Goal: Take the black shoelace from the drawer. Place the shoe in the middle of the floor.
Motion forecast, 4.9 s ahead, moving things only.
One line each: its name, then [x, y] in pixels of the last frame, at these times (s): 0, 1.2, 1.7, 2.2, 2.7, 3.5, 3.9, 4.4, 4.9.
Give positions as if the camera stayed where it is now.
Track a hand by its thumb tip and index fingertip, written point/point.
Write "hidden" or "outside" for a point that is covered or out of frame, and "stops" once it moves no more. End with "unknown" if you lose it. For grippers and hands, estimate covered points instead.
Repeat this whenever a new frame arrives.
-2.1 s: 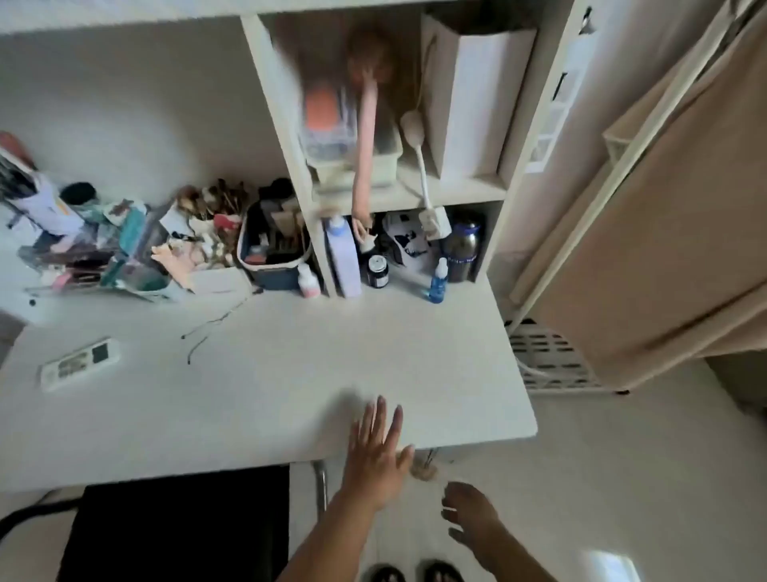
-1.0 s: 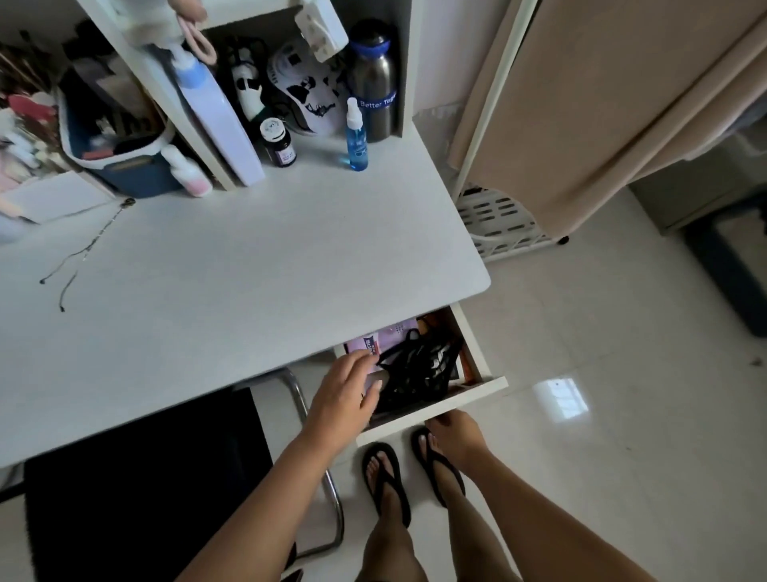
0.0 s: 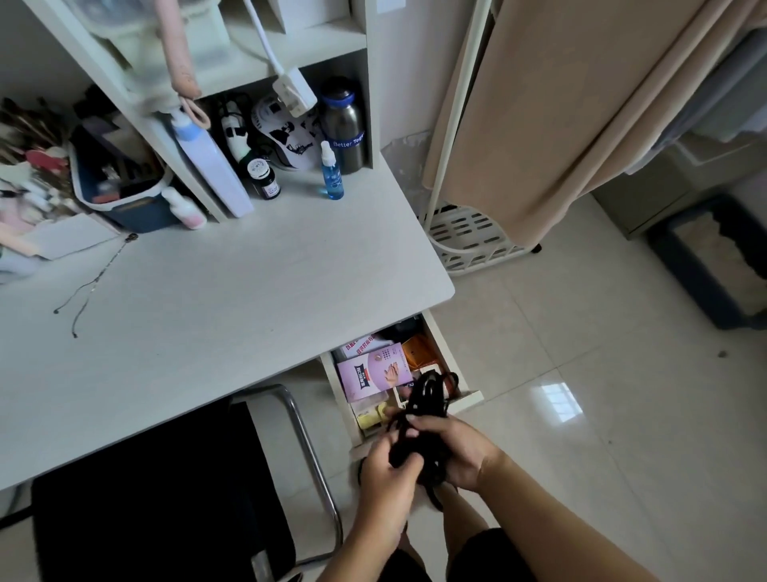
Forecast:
white wooden drawer: [393, 378] [366, 342] [365, 353] [363, 364] hidden hidden hidden hidden hidden
bundle of black shoelaces: [424, 426] [461, 410] [434, 381] [409, 452] outside outside outside outside outside
left hand: [414, 450]/[422, 429] [333, 327]/[351, 330] [339, 357]/[362, 354] outside outside unknown
right hand: [410, 417]/[391, 412] [447, 401]/[452, 421] [418, 374]/[426, 390] [398, 462]/[412, 470] outside outside outside outside outside

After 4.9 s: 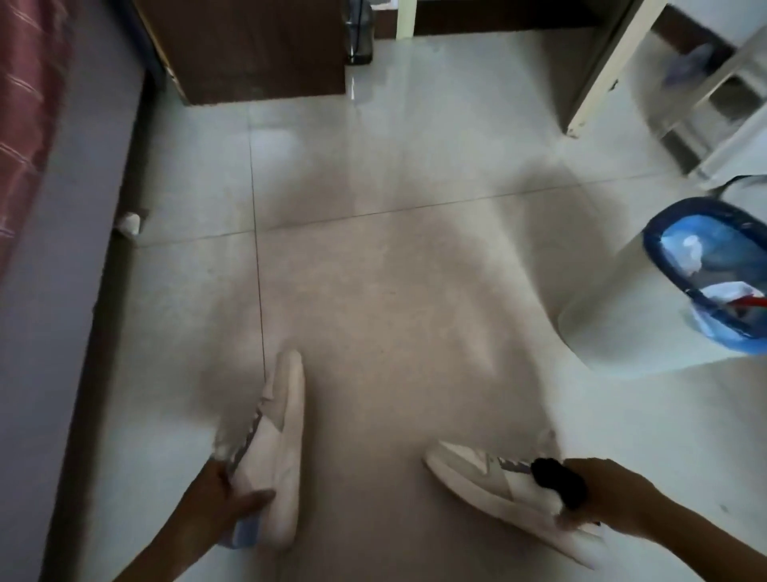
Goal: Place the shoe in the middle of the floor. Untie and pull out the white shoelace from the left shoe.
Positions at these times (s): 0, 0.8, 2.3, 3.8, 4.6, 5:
bundle of black shoelaces: [560, 481] [401, 455] [503, 398] stops
white and blue sneaker: [268, 454] [352, 403] [340, 424] [359, 458] stops
white and blue sneaker: [513, 498] [411, 381] [426, 412] stops
white shoelace: [243, 437] [243, 437] [337, 415] [344, 431] [357, 436] [352, 424]
left hand: [279, 499]/[245, 477] [347, 536]/[361, 504] [333, 454]/[319, 448] [303, 434]/[318, 425] [345, 454]/[347, 425] [341, 434]/[339, 413]
right hand: [558, 525]/[568, 501] [414, 454]/[405, 431] [335, 431]/[331, 416] [354, 434]/[355, 443] [380, 432]/[381, 428] [349, 443]/[361, 449]

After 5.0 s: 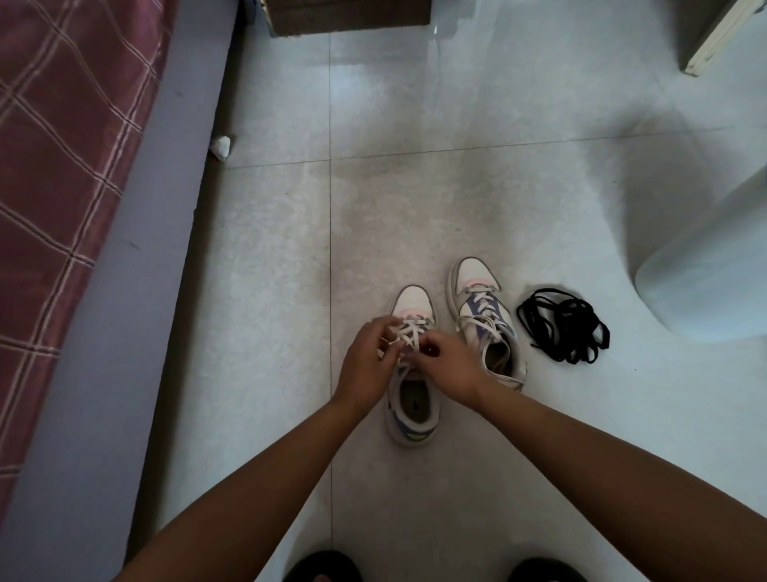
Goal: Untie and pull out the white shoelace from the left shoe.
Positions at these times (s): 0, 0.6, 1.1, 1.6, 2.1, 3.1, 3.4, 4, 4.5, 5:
white shoelace: [407, 340] [401, 337] [402, 344] [382, 341] [403, 338] [408, 365] [409, 354] [412, 346] [409, 361] [409, 363]
left hand: [398, 341]/[398, 322] [348, 284]/[354, 287] [401, 367]/[390, 370] [254, 252]/[251, 260] [375, 339]/[362, 328] [400, 372]/[390, 374] [304, 295]/[300, 319] [411, 356]/[401, 349] [398, 369]/[392, 362] [412, 373]/[403, 377]
right hand: [405, 350]/[415, 358] [409, 373]/[411, 346] [408, 373]/[407, 349] [414, 369]/[411, 352] [422, 367]/[423, 357] [436, 374]/[428, 378] [508, 336]/[526, 311] [417, 367]/[426, 349] [422, 371]/[426, 363] [416, 382]/[426, 369]

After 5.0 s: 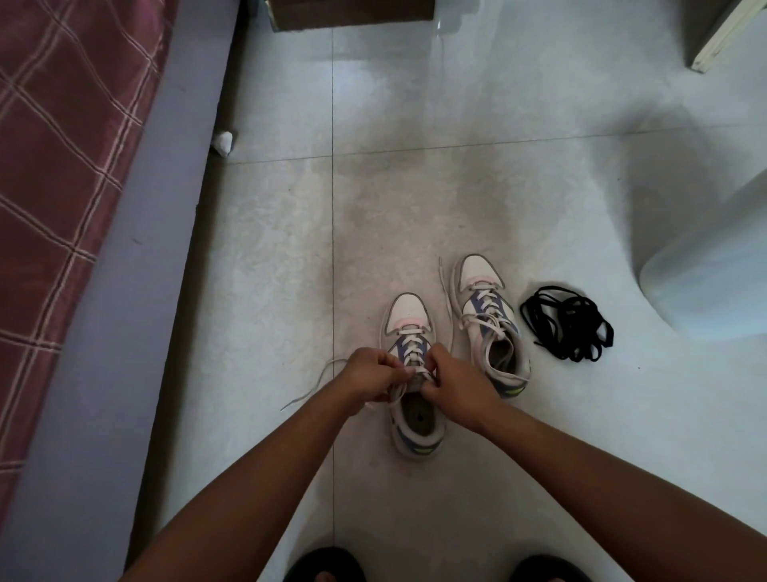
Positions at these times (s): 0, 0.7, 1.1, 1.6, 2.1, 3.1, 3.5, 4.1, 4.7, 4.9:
white and blue sneaker: [412, 373] [420, 382] [423, 382] [428, 376] [403, 378] [397, 375] [398, 373] stops
white shoelace: [412, 360] [405, 357] [393, 353] [427, 361] [408, 364] [409, 353] [399, 362] [398, 361] [398, 350] [398, 350]
left hand: [415, 370]/[406, 374] [369, 332]/[372, 334] [285, 293]/[289, 298] [435, 404]/[416, 388] [379, 393]/[377, 362] [374, 394]/[369, 368] [376, 393]/[368, 367] [378, 393]/[370, 367] [392, 375]/[372, 370] [397, 369]/[379, 359]
right hand: [419, 379]/[429, 367] [429, 389]/[442, 380] [433, 383]/[447, 373] [432, 371]/[446, 380] [421, 373]/[426, 378] [435, 310]/[455, 324] [405, 369]/[420, 403] [414, 368]/[413, 384] [397, 387]/[411, 348] [404, 375]/[416, 349]

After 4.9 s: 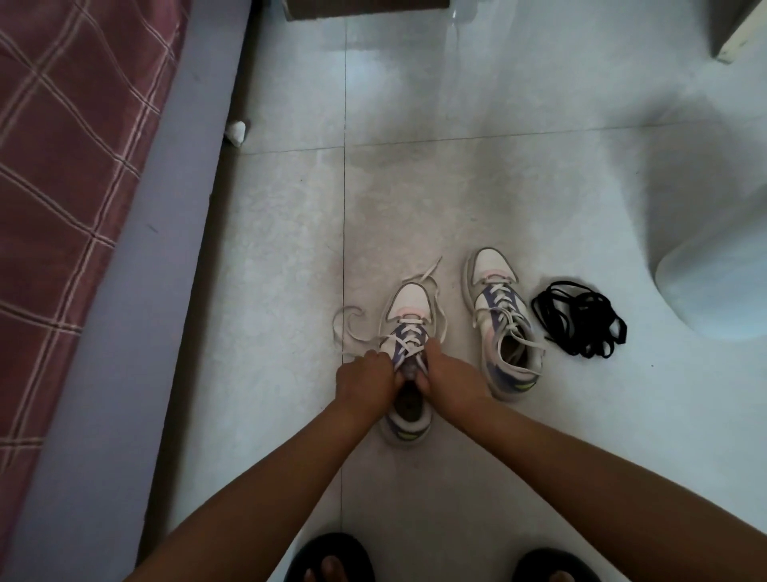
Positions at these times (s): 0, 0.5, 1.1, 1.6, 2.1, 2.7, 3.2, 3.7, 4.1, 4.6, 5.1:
white and blue sneaker: [410, 361] [421, 368] [425, 369] [425, 369] [427, 370] [435, 376] stops
white shoelace: [409, 340] [420, 354] [424, 347] [425, 363] [423, 356] [415, 360] [395, 353] [416, 353] [452, 367] [439, 344] [444, 363]
left hand: [406, 361]/[389, 350] [400, 374]/[411, 355] [337, 326]/[335, 341] [414, 352]/[404, 360] [397, 341]/[400, 331] [392, 352]/[387, 354] [324, 321]/[324, 323] [397, 346]/[401, 329] [453, 345]/[458, 344] [422, 337]/[422, 343] [449, 345]/[453, 338]
right hand: [413, 367]/[425, 341] [445, 376]/[429, 355] [498, 353]/[512, 350] [477, 370]/[488, 364] [449, 382]/[462, 371] [456, 385]/[470, 376] [460, 387]/[473, 378] [458, 388]/[471, 376] [460, 392]/[469, 373] [459, 392]/[467, 376] [461, 385]/[466, 375]

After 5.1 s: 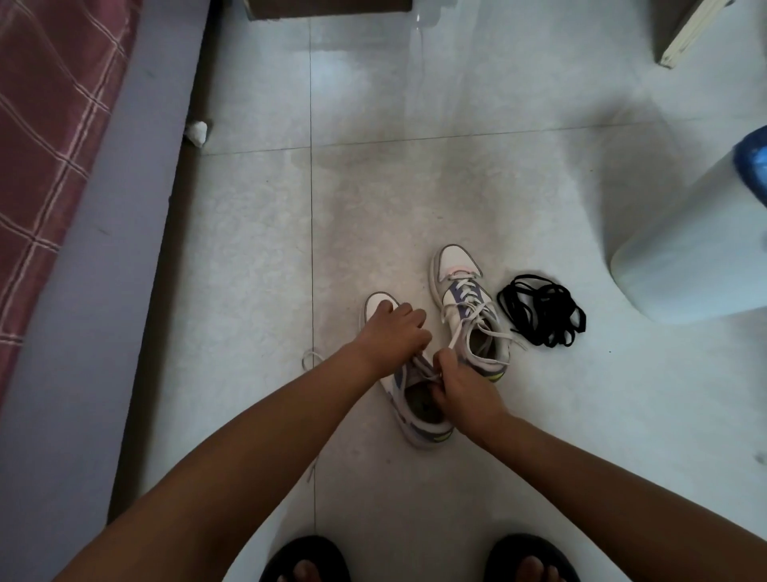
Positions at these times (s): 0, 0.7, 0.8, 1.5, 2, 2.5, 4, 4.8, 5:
white and blue sneaker: [406, 370] [399, 365] [399, 365] [397, 362] [398, 361] [399, 355] [405, 365] stops
white shoelace: [412, 358] [413, 350] [401, 334] [386, 321] [394, 329] [394, 329] [361, 338] [392, 337] [392, 337]
left hand: [417, 340]/[422, 333] [399, 327]/[411, 326] [380, 292]/[394, 290] [372, 244]/[381, 242] [407, 360]/[406, 361] [385, 353]/[378, 341] [270, 295]/[275, 317] [411, 367]/[400, 349] [397, 359]/[378, 347]
right hand: [430, 379]/[434, 369] [426, 377]/[427, 368] [427, 378]/[427, 367] [424, 382]/[425, 371] [400, 346]/[407, 328] [417, 349]/[414, 339] [429, 354]/[421, 340] [417, 350]/[412, 337] [413, 354]/[411, 342]

